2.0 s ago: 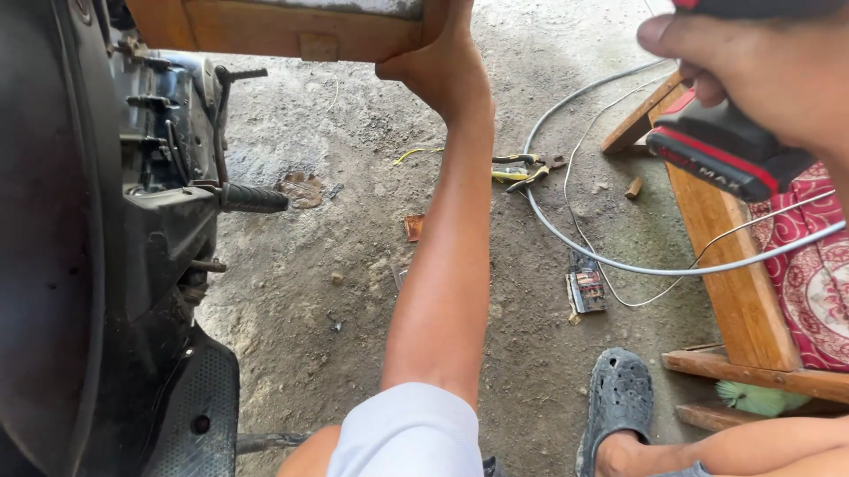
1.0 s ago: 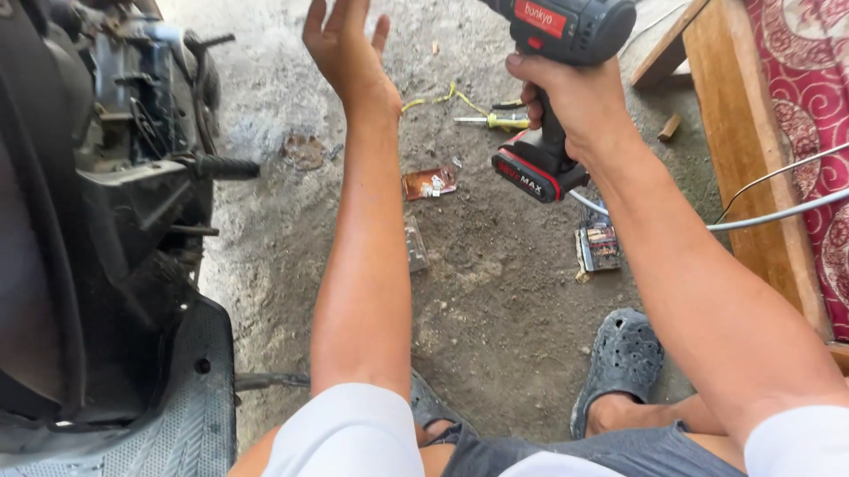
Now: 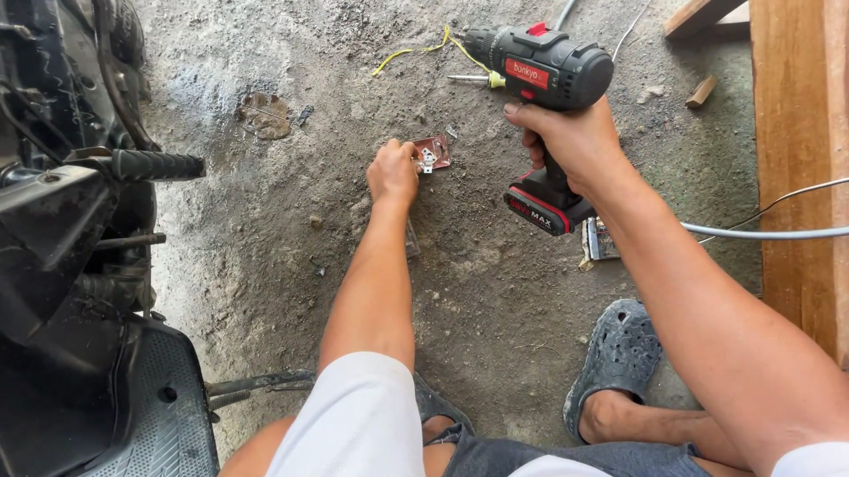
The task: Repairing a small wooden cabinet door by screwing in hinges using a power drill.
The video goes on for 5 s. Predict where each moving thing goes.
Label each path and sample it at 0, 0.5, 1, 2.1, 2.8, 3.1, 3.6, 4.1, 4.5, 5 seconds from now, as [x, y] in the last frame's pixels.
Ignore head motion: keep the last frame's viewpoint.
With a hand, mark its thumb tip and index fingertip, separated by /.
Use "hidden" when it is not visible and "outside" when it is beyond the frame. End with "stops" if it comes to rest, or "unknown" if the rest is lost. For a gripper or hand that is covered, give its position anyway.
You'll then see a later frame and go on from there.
black and red cordless drill: [547, 87] [542, 91] [548, 94] [566, 105] [589, 89] [608, 80] [628, 46] [516, 24] outside outside
small metal screw: hidden hidden hidden [336, 10] outside outside outside outside outside outside
left hand: [418, 166]/[416, 156] [418, 153]/[408, 155] [407, 148]/[401, 145] [329, 15]/outside outside outside outside outside outside outside
right hand: [509, 113]/[520, 113] [505, 120]/[517, 119] [513, 123]/[525, 121] [505, 157]/[512, 146] [530, 144]/[501, 125] [534, 134]/[491, 95] [545, 105]/[495, 65] [432, 81]/[432, 51] [416, 56]/[426, 61] [373, 43]/[374, 39]

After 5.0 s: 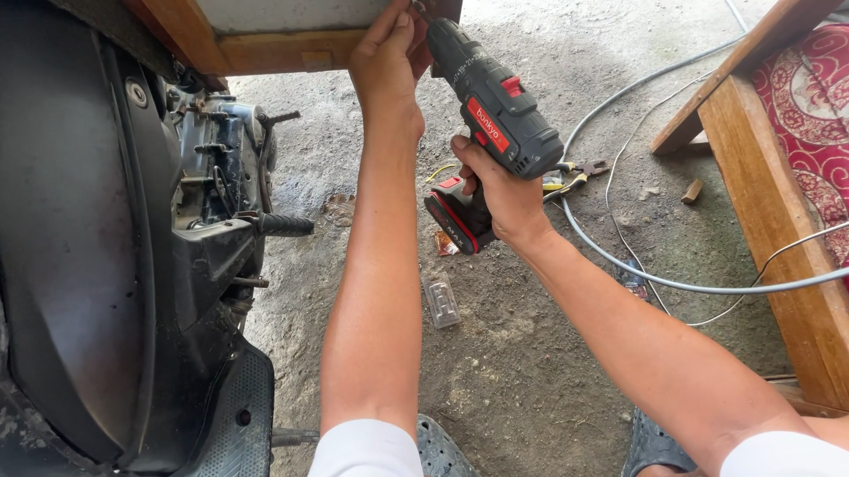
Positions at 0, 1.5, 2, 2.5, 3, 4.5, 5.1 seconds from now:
black and red cordless drill: [496, 122] [487, 118] [483, 118] [482, 119] [478, 117] [480, 121] [488, 130]
wooden cabinet door with white panel: [289, 29] [308, 25] [310, 27] [310, 26] [304, 26] [303, 31] [294, 43]
left hand: [404, 18]/outside [403, 15]/[416, 1] [407, 20]/outside [405, 20]/outside [364, 37]/[379, 44] [343, 38]/[331, 69] [417, 37]/[354, 62]
right hand: [459, 146]/[458, 146] [451, 140]/[455, 143] [450, 141]/[456, 142] [449, 140]/[455, 139] [447, 140]/[456, 132] [449, 143]/[463, 147] [454, 160]/[470, 166]

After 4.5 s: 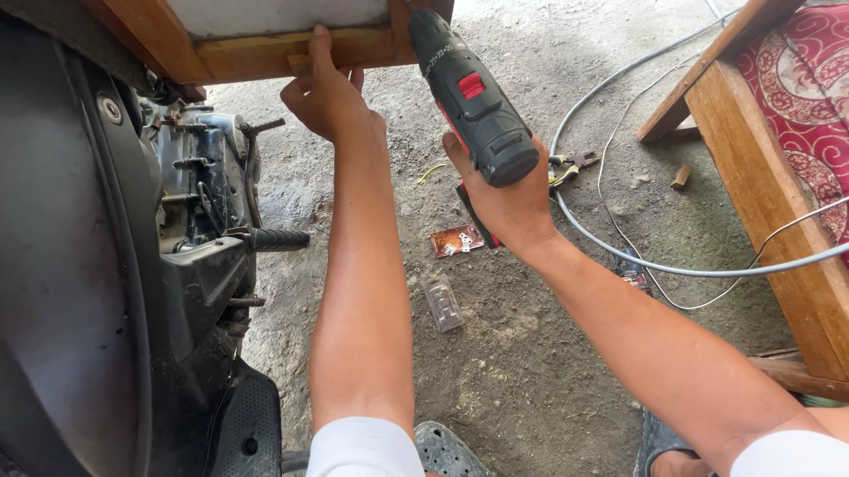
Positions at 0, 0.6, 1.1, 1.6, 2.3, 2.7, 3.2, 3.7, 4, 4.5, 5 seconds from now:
black and red cordless drill: [475, 115] [486, 124] [480, 121] [479, 122] [461, 128] [453, 143] [463, 137] [463, 135] [458, 140] stops
wooden cabinet door with white panel: [281, 30] [274, 43] [272, 45] [277, 42] [266, 15] [272, 6] [278, 14] stops
left hand: [322, 37]/[311, 69] [401, 32]/[335, 61] [396, 14]/[336, 66] [397, 23]/[334, 69] [399, 23]/[346, 79] [406, 24]/[355, 85] [401, 35]/[353, 91] [404, 36]/[347, 87] [405, 37]/[350, 91] stops
right hand: [445, 140]/[459, 143] [453, 158]/[468, 163] [457, 162]/[477, 150] [463, 162]/[483, 132] [475, 174]/[488, 115] [470, 184]/[493, 157] [478, 173]/[497, 149] [472, 177]/[494, 148] [464, 184]/[490, 148] [467, 184]/[487, 143] [471, 179]/[489, 138]

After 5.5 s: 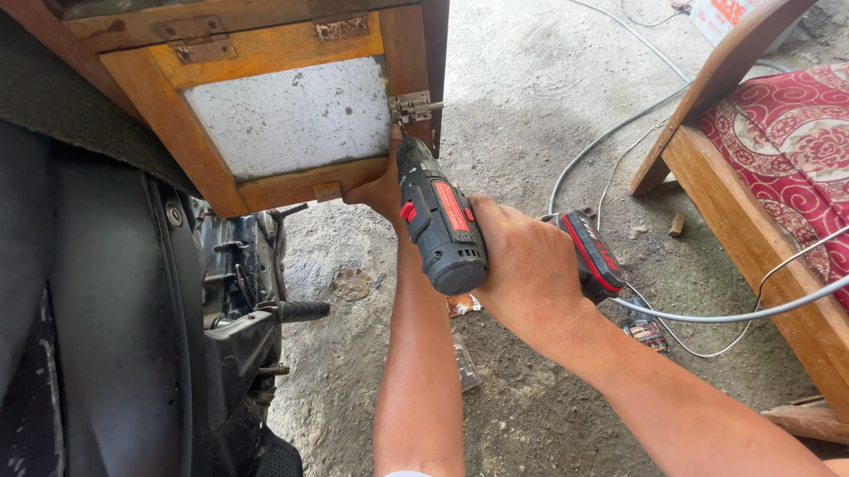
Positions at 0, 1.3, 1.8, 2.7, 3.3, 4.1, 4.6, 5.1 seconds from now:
black and red cordless drill: [443, 223] [449, 217] [446, 215] [447, 195] [443, 200] stops
left hand: [401, 127]/[359, 166] [404, 128]/[356, 170] [399, 132]/[353, 174] [385, 122]/[345, 159] [370, 133]/[351, 170] [357, 143]/[354, 174] [350, 144]/[358, 171] [350, 147]/[356, 171]
right hand: [454, 254]/[474, 215] [453, 252]/[478, 224] [459, 250]/[477, 225] [473, 236]/[482, 212] [465, 236]/[483, 216] [456, 233]/[481, 213] [457, 235]/[482, 213] [468, 235]/[486, 213]

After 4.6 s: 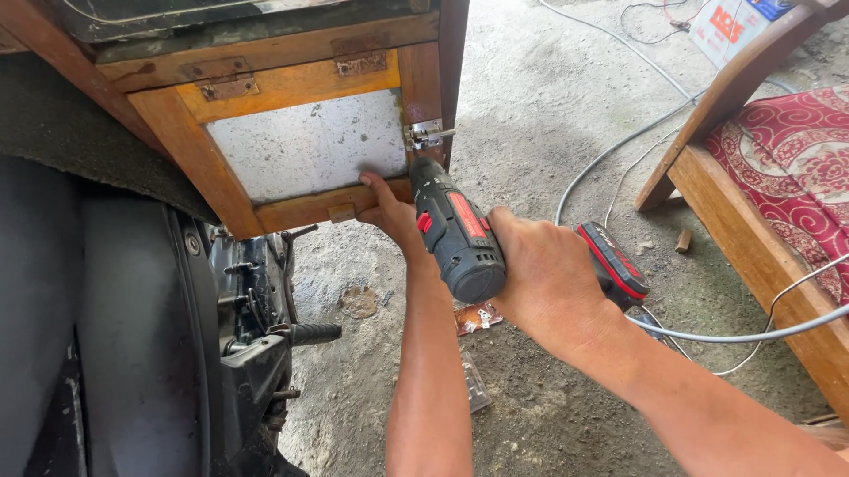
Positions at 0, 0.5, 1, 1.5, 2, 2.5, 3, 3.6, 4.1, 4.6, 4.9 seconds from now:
black and red cordless drill: [459, 233] [459, 235] [456, 236] [455, 232] [451, 235] [451, 235] [452, 234] [448, 235] [450, 251] [565, 215] [576, 192]
wooden cabinet door with white panel: [309, 146] [308, 147] [308, 146] [308, 144] [305, 141] [306, 144] [307, 140] [308, 140] [297, 128] [307, 125] [314, 126]
silver sliding bolt latch: [424, 134] [425, 137] [423, 135] [423, 133] [423, 131] [422, 134] [424, 131] [420, 132] [411, 120] [423, 116] [425, 117]
left hand: [362, 173]/[368, 196] [362, 176]/[365, 196] [359, 175]/[366, 197] [356, 180]/[364, 189] [350, 182]/[361, 184] [349, 183]/[360, 188] [347, 182]/[361, 190] [348, 177]/[360, 192] [372, 149]/[373, 191] [423, 135]/[406, 118] [415, 134]/[406, 121]
right hand: [474, 268]/[499, 246] [484, 268]/[502, 246] [479, 266]/[501, 244] [481, 263]/[500, 241] [485, 258]/[500, 240] [486, 255]/[500, 238] [492, 251]/[500, 228] [502, 239]/[495, 216] [508, 251]/[480, 200] [557, 251]/[570, 231] [545, 219]/[549, 208]

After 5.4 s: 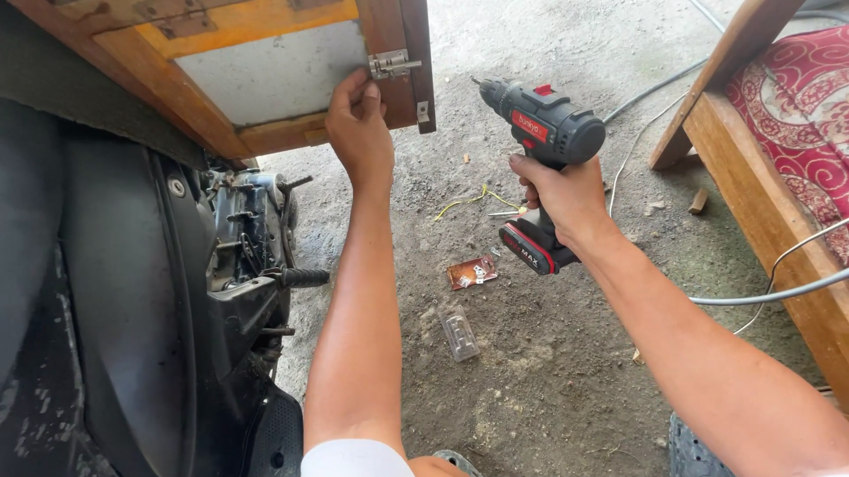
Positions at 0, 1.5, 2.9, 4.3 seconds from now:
black and red cordless drill: [547, 139] [526, 147] [516, 140] [542, 202]
left hand: [372, 87]/[372, 72] [399, 80]/[380, 71] [374, 67]/[371, 62] [415, 152]/[394, 152]
right hand: [514, 163]/[520, 157] [499, 181]/[505, 171] [488, 167]/[497, 163] [514, 165]/[520, 167]

